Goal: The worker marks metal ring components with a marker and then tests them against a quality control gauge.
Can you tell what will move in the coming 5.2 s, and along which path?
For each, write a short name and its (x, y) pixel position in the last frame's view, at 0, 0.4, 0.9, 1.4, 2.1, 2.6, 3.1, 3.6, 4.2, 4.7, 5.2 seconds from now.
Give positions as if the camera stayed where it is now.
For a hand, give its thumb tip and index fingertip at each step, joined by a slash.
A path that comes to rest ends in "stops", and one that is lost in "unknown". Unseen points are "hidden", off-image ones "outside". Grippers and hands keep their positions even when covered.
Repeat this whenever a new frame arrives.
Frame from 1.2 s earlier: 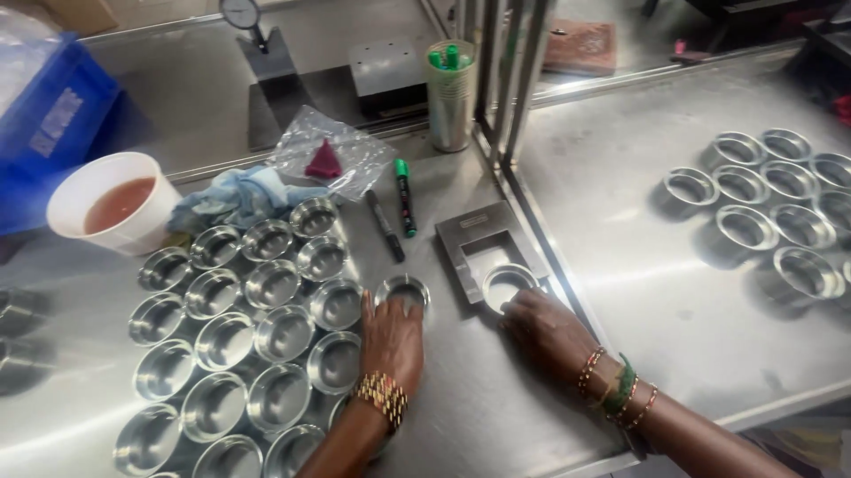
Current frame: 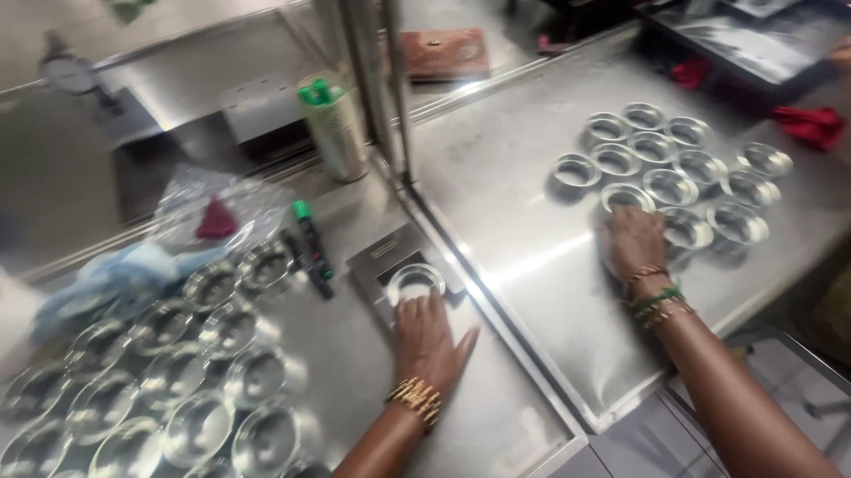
shiny metal ring: (415, 285) (422, 301) (307, 352) (279, 313) stops
shiny metal ring: (626, 203) (556, 243) (423, 334) (416, 296) (413, 296) (366, 383) (308, 356) stops
shiny metal ring: (683, 230) (683, 230) (683, 230) (683, 230) (614, 244) (437, 340) (415, 300) (426, 376) (309, 414) (327, 409) (327, 409)
shiny metal ring: (576, 170) (576, 170) (576, 170) (576, 170) (576, 170) (576, 170) (576, 170) (570, 234) (419, 314) (421, 293) (447, 400)
shiny metal ring: (669, 187) (669, 187) (669, 187) (669, 187) (669, 187) (669, 187) (669, 187) (669, 187) (669, 187) (667, 203) (598, 235)
left hand: (475, 323)/(436, 294) (464, 298)/(448, 307) (322, 369)/(331, 363) (374, 322)/(350, 297) (444, 304)/(435, 308) (398, 397)/(393, 385) (426, 339)/(399, 310) (458, 399)/(443, 388) (372, 408)/(348, 397) (467, 322)/(444, 314) (480, 416)/(466, 402)
right hand: (596, 226)/(609, 213) (551, 255)/(556, 249) (439, 359)/(438, 354) (423, 327)/(421, 318) (605, 250)/(614, 244) (450, 360)/(449, 355) (435, 304)/(431, 286) (563, 250)/(567, 243) (427, 346)/(428, 346) (613, 221)/(633, 221) unknown

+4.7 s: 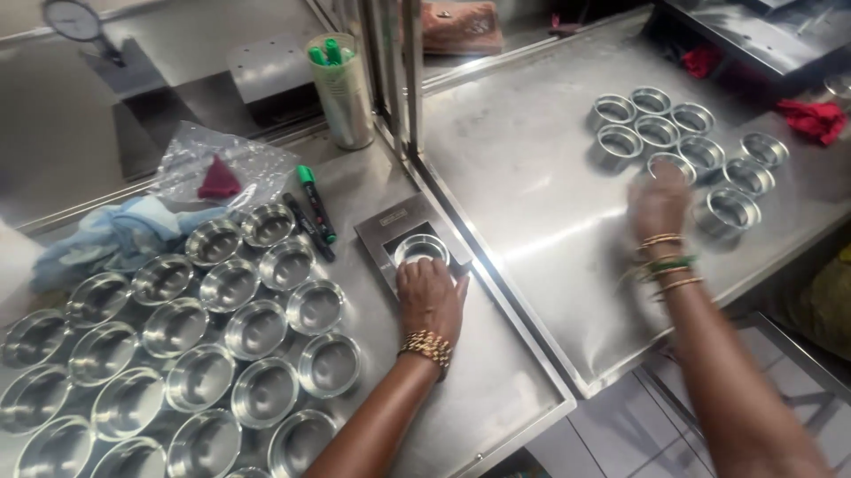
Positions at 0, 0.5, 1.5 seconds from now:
shiny metal ring: (422, 254) (448, 350) (367, 400)
shiny metal ring: (669, 173) (599, 198) (390, 274)
left hand: (465, 285)/(442, 277) (475, 373)/(462, 360) (400, 428)/(385, 421)

